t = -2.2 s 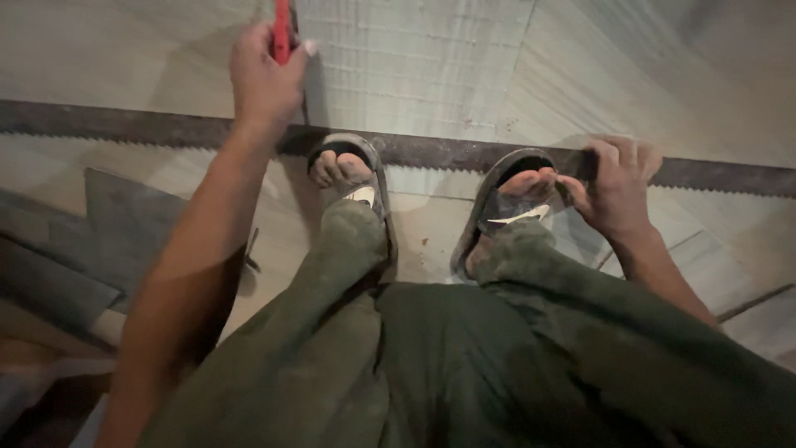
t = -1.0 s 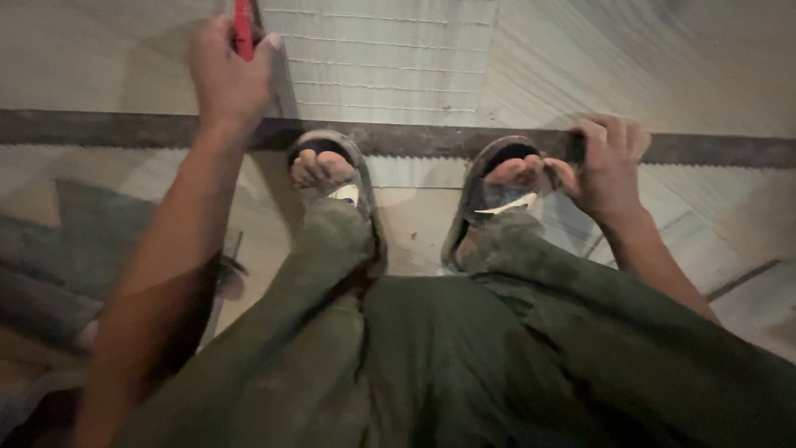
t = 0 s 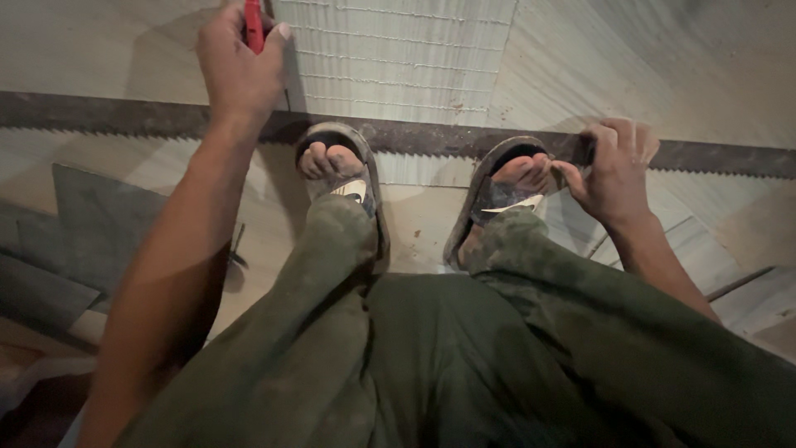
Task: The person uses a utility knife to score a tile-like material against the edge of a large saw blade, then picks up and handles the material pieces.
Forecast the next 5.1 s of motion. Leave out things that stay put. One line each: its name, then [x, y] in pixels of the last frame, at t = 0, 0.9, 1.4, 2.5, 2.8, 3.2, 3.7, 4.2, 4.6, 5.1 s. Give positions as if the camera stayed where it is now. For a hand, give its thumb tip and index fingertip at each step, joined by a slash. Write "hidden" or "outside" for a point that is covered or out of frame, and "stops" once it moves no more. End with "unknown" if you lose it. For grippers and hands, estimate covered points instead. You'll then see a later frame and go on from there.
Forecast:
red utility knife: [254, 25] [242, 43] [338, 109] [335, 122] [381, 130] [474, 138] [405, 90] [459, 131] [464, 135] [468, 127]
pale tile sheet with ridged lines: [392, 62] [404, 22] stops
left hand: [284, 29]/[266, 30] [253, 45]/[274, 55] [286, 140]/[264, 98] [274, 182]/[282, 127] [268, 176]/[281, 126] [273, 169]/[281, 123] [420, 105]/[420, 97] [429, 147]/[430, 132] [451, 147]/[434, 135] [434, 141]/[441, 123]
right hand: [561, 168]/[588, 135] [522, 141]/[533, 91] [366, 133]/[356, 107] [369, 133]/[372, 123] [418, 144]/[418, 135] [512, 152]/[509, 142] [451, 171]/[427, 120] [560, 148]/[583, 175] stops

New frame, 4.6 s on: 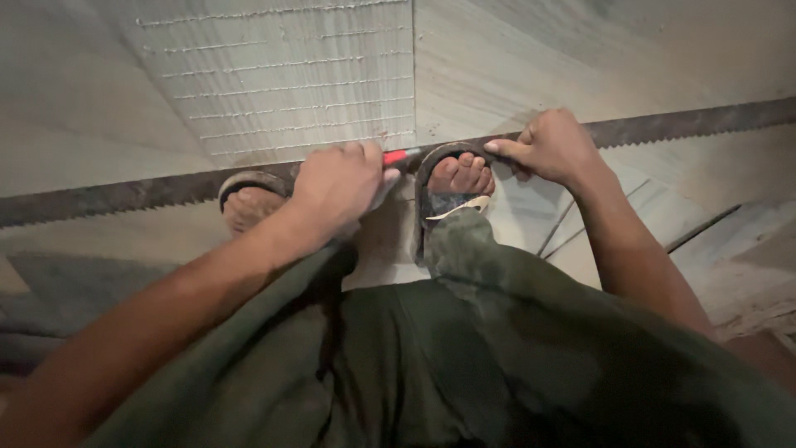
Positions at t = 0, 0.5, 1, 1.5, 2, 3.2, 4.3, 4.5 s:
red utility knife: [393, 157] [393, 151] [397, 158] [376, 161] [273, 170] [154, 107] [141, 104] [145, 108]
pale tile sheet with ridged lines: [292, 75] [292, 75] [292, 75] [292, 75] [292, 75] [298, 113] [285, 70] [280, 63]
left hand: [381, 172]/[363, 162] [361, 173]/[365, 154] [366, 169]/[362, 168] [343, 184]/[340, 182] [258, 202]/[245, 191] [189, 114]/[172, 119] [175, 105]/[151, 106] [177, 114]/[162, 118]
right hand: [492, 147]/[523, 169] [493, 148]/[526, 170] [492, 149]/[525, 170] [495, 148]/[524, 166] [494, 147]/[521, 164] [409, 79]/[417, 77] [407, 64]/[417, 67] [405, 79]/[414, 82]

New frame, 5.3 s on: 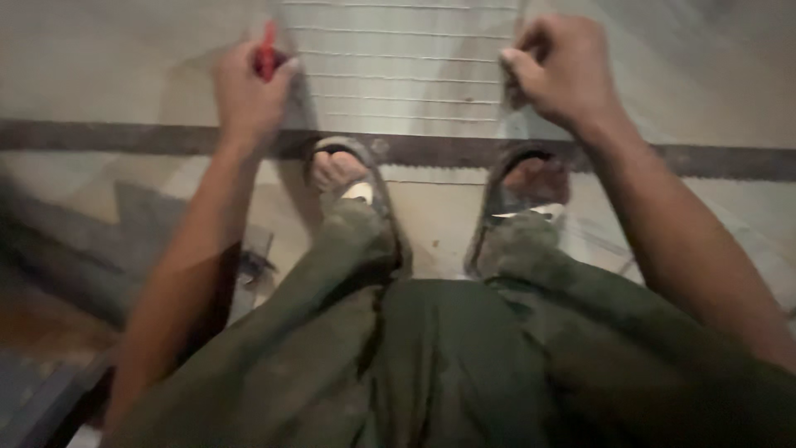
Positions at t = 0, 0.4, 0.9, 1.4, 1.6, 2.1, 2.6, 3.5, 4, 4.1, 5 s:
red utility knife: [267, 52] [272, 50] [272, 52] [368, 109] [374, 132] [339, 133] [343, 139] [508, 162] [433, 101] [448, 131] [474, 140]
pale tile sheet with ridged lines: [400, 62] [405, 68] [400, 69] [400, 41] stops
left hand: [294, 61]/[279, 62] [297, 62]/[290, 69] [295, 64]/[280, 66] [387, 115]/[397, 101] [344, 158]/[337, 128] [317, 180]/[300, 136] [327, 177]/[300, 136] [326, 179]/[303, 136] [425, 114]/[426, 111] [434, 145]/[421, 140] [459, 152]/[440, 144]
right hand: [505, 48]/[517, 55] [508, 54]/[517, 61] [509, 53]/[523, 58] [397, 167]/[391, 110] [393, 150]/[395, 128] [368, 140]/[374, 132] [372, 149]/[375, 139] [534, 169]/[541, 159] [537, 146]/[531, 165] [570, 144]/[584, 158] [574, 154]/[595, 169]

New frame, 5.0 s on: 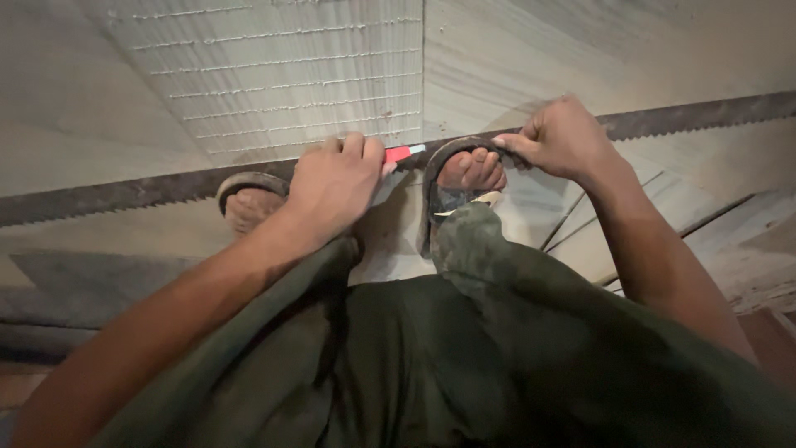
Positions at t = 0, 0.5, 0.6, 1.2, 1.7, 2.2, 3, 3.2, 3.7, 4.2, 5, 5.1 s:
red utility knife: [398, 153] [402, 153] [404, 153] [403, 155] [325, 170] [182, 138] [150, 110] [142, 108] [141, 106] [135, 115] [124, 111] [120, 113]
pale tile sheet with ridged lines: [286, 72] [286, 72] [286, 72] [286, 72] [286, 72] [286, 72] [308, 108] stops
left hand: [386, 168]/[364, 163] [373, 170]/[368, 157] [373, 168]/[368, 161] [376, 171]/[371, 170] [294, 184]/[290, 180] [192, 158]/[176, 134] [184, 112]/[169, 111] [182, 103]/[164, 110] [182, 99]/[160, 105] [182, 99]/[168, 108] [176, 107]/[163, 110] [173, 102]/[159, 112]
right hand: [501, 142]/[524, 153] [502, 144]/[527, 154] [501, 143]/[528, 152] [503, 140]/[523, 151] [501, 148]/[526, 154] [425, 141]/[425, 88] [411, 56]/[417, 68] [414, 47]/[417, 67] [424, 45]/[424, 64] stops

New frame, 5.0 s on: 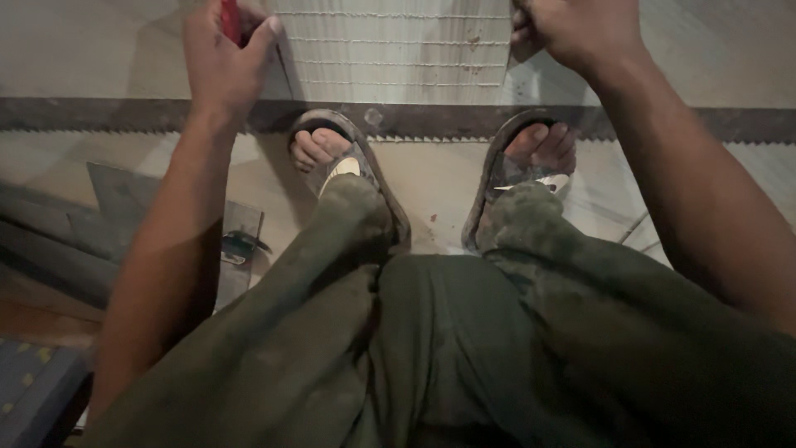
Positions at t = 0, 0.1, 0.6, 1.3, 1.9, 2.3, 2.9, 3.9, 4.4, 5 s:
red utility knife: [230, 20] [227, 21] [229, 21] [331, 102] [326, 105] [325, 108] [440, 112] [449, 61] [474, 103] [472, 106]
pale tile sheet with ridged lines: [398, 44] [396, 43] [392, 0] stops
left hand: [275, 27]/[263, 28] [274, 21]/[259, 28] [243, 9]/[273, 16] [299, 148]/[282, 104] [306, 151]/[292, 111] [306, 151]/[293, 112] [303, 150]/[292, 110] [435, 73]/[436, 80] [442, 121]/[445, 105] [458, 117]/[445, 108]
right hand: outside/[516, 12] outside/[519, 11] outside [363, 109]/[365, 98] [357, 110]/[362, 104] [355, 118]/[358, 107] [476, 123]/[477, 112] [565, 106]/[570, 112] [573, 106]/[601, 134] [569, 111]/[604, 136]

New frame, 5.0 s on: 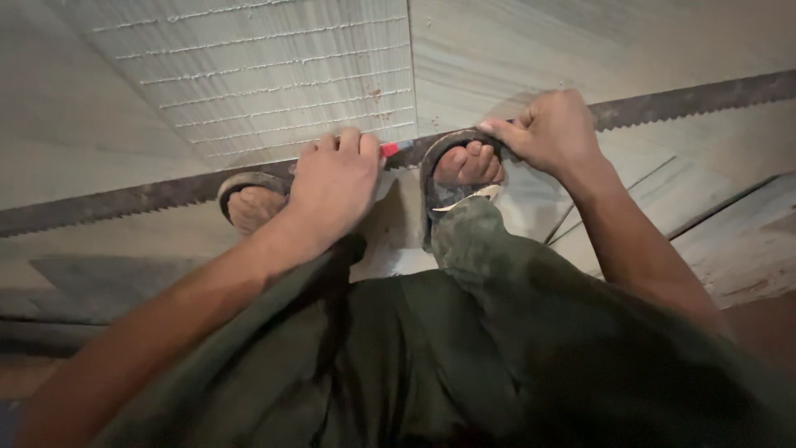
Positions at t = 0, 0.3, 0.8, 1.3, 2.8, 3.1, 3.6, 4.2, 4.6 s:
red utility knife: [389, 149] [396, 147] [402, 148] [393, 150] [125, 116] [121, 109] [116, 106] [118, 118] [122, 118]
pale tile sheet with ridged lines: [274, 72] [274, 72] [274, 72] [274, 72] [291, 110] [291, 102] [291, 101] [295, 114] [298, 109]
left hand: [377, 163]/[363, 156] [369, 170]/[368, 154] [376, 160]/[367, 154] [369, 169]/[365, 166] [166, 117]/[152, 122] [161, 113]/[143, 116] [156, 106]/[144, 109] stops
right hand: [486, 128]/[524, 145] [487, 127]/[520, 147] [486, 129]/[523, 147] [490, 127]/[536, 145] [405, 42]/[411, 52] [408, 24]/[410, 40] [411, 20]/[416, 30] [401, 24]/[405, 47] [416, 12]/[413, 35]

